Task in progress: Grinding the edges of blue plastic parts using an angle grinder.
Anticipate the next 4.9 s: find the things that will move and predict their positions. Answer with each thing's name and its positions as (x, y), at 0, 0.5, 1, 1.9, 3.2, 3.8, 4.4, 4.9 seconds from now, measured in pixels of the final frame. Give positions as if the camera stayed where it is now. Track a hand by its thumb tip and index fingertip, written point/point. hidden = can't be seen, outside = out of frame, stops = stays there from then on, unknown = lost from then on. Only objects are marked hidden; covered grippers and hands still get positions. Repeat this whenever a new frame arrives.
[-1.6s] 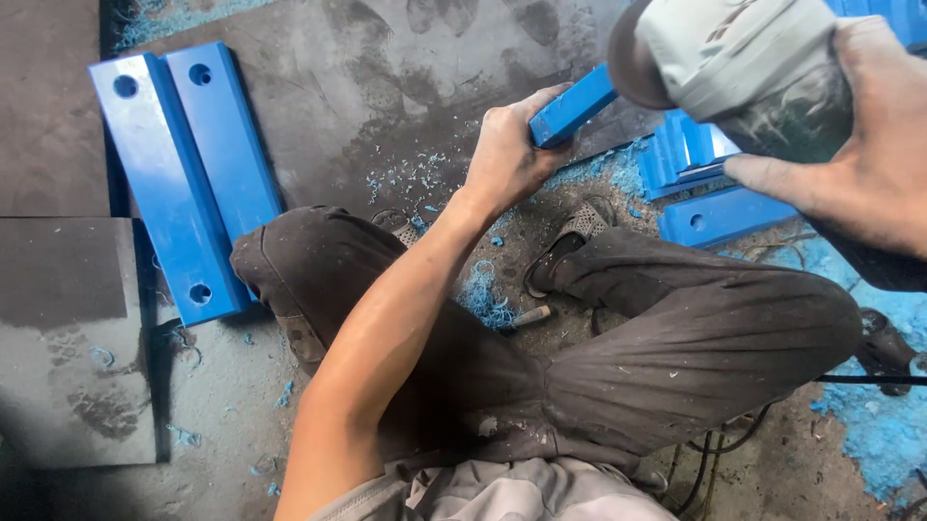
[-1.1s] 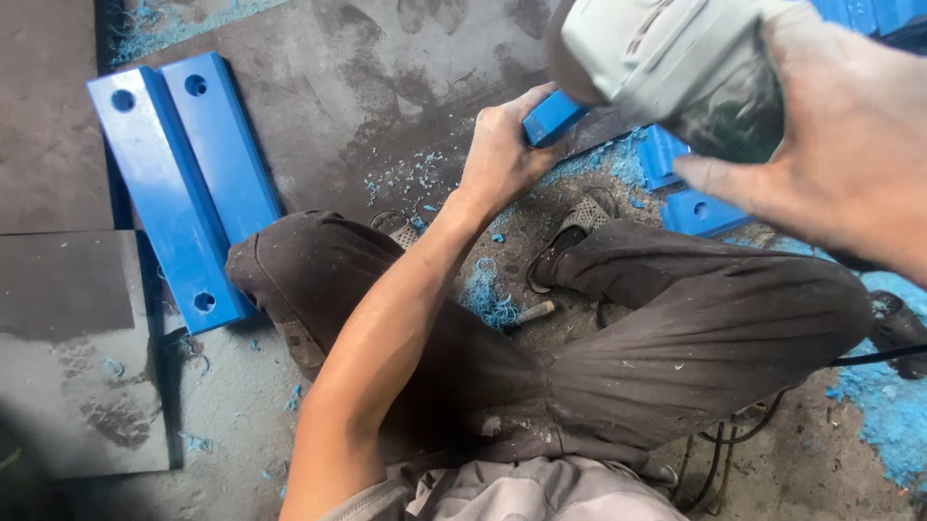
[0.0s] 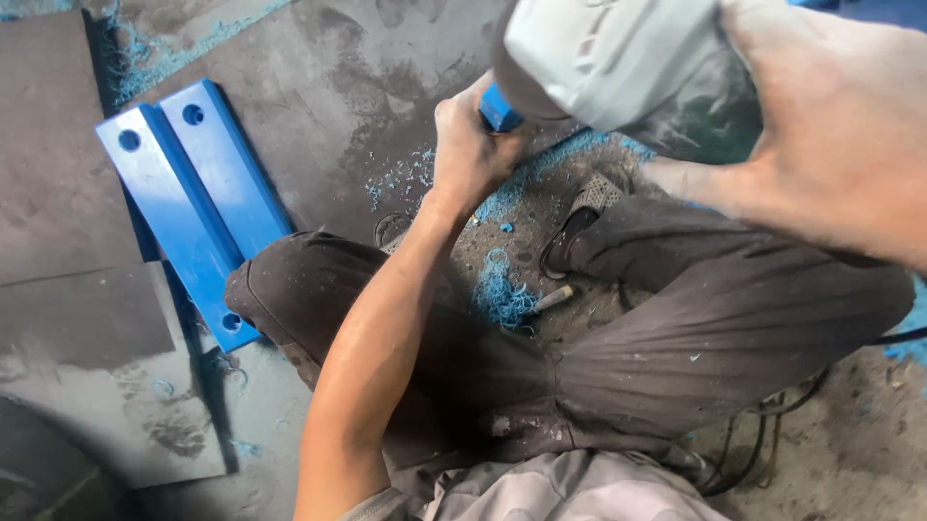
angle grinder: (659, 72) (705, 36) (722, 36) (736, 29) (714, 84) (646, 82) (476, 120) (459, 127)
blue plastic plate with holes: (504, 107) (526, 92) (524, 83) (523, 79) (510, 112) (552, 78) (530, 99) (535, 105)
left hand: (534, 114)/(529, 72) (538, 122)/(528, 62) (531, 118)/(523, 63) (536, 119)/(523, 81) (544, 90)/(552, 72) (436, 145)/(420, 111) (434, 168)/(414, 138) (441, 174)/(417, 140)
right hand: (656, 171)/(694, 32) (685, 131)/(710, 21) (691, 122)/outside (712, 115)/(728, 7) (691, 107)/(726, 79) (632, 119)/(658, 70) (485, 156)/(485, 98) (467, 164)/(467, 106)

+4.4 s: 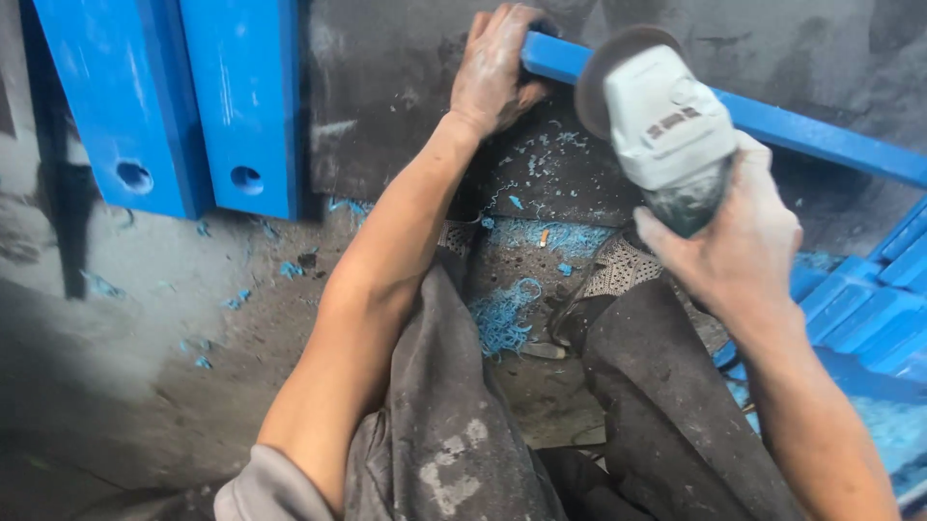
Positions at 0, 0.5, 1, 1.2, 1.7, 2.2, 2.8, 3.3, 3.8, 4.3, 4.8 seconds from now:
angle grinder: (674, 152) (643, 147) (786, 219) (763, 197) (783, 178) (643, 159) (762, 181) (902, 250) (827, 190) (909, 236) (910, 253)
blue plastic plate with holes: (746, 119) (740, 123) (716, 124) (703, 115) (688, 99) (730, 109) (674, 102) (669, 101) (674, 86) stops
left hand: (533, 82)/(540, 20) (533, 89)/(539, 16) (545, 96)/(542, 29) (547, 85)/(544, 26) (538, 76)/(534, 23) (526, 69)/(529, 20) (537, 74)/(524, 37) (524, 65)/(509, 40) (523, 46)/(513, 24) (520, 56)/(512, 35) (507, 50)/(494, 18)
right hand: (638, 211)/(721, 138) (608, 209)/(688, 133) (729, 256)/(820, 230) (706, 241)/(790, 212) (727, 223)/(809, 201) (626, 218)/(711, 141) (709, 223)/(800, 195) (856, 254)/outside (771, 227)/(864, 211) (854, 242)/outside (852, 270)/outside

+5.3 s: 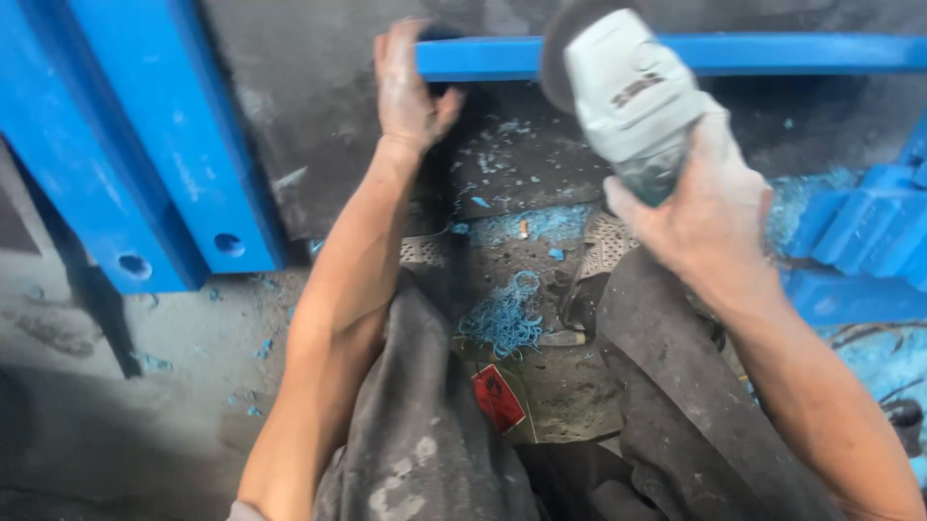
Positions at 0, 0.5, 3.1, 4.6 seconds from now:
angle grinder: (640, 123) (572, 116) outside hidden
blue plastic plate with holes: (695, 55) (672, 64) (664, 73) outside
left hand: (451, 83)/(429, 22) (464, 83)/(444, 25) (472, 87)/(438, 35) outside
right hand: (613, 179)/(689, 104) (569, 181)/(619, 88) outside unknown

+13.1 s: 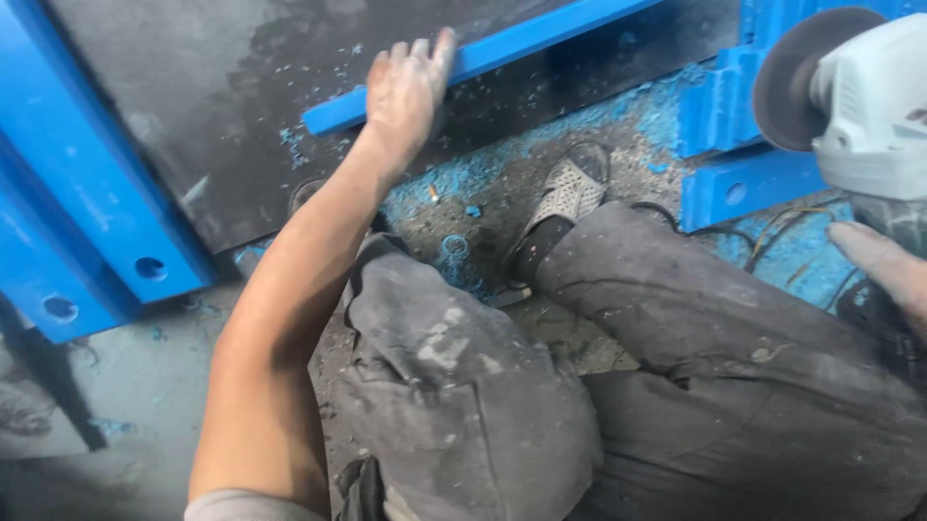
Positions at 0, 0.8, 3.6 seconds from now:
angle grinder: (876, 137) (368, 130) hidden
blue plastic plate with holes: (507, 46) (476, 43) (24, 139)
left hand: (432, 80)/(446, 31) (337, 125)/(315, 86) (126, 184)/(84, 121)
right hand: (862, 247)/(881, 201) (397, 179)/(406, 98) unknown

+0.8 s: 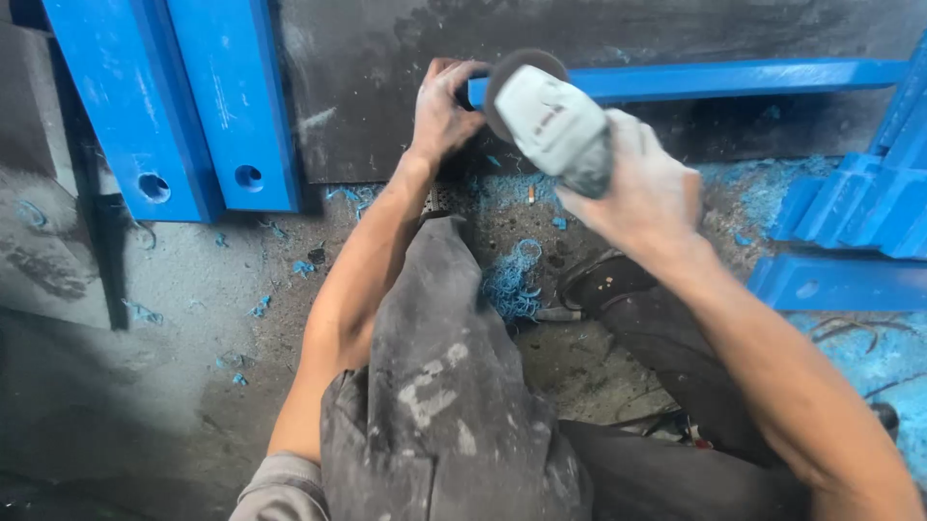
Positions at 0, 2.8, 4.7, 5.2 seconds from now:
angle grinder: (558, 133) hidden hidden outside
blue plastic plate with holes: (688, 80) (203, 40) outside outside
blue plastic plate with holes: (855, 285) (855, 285) (880, 242) (808, 205)
left hand: (494, 111)/(490, 68) (266, 108)/(257, 37) (751, 242)/(751, 217) (697, 201)/(698, 163)

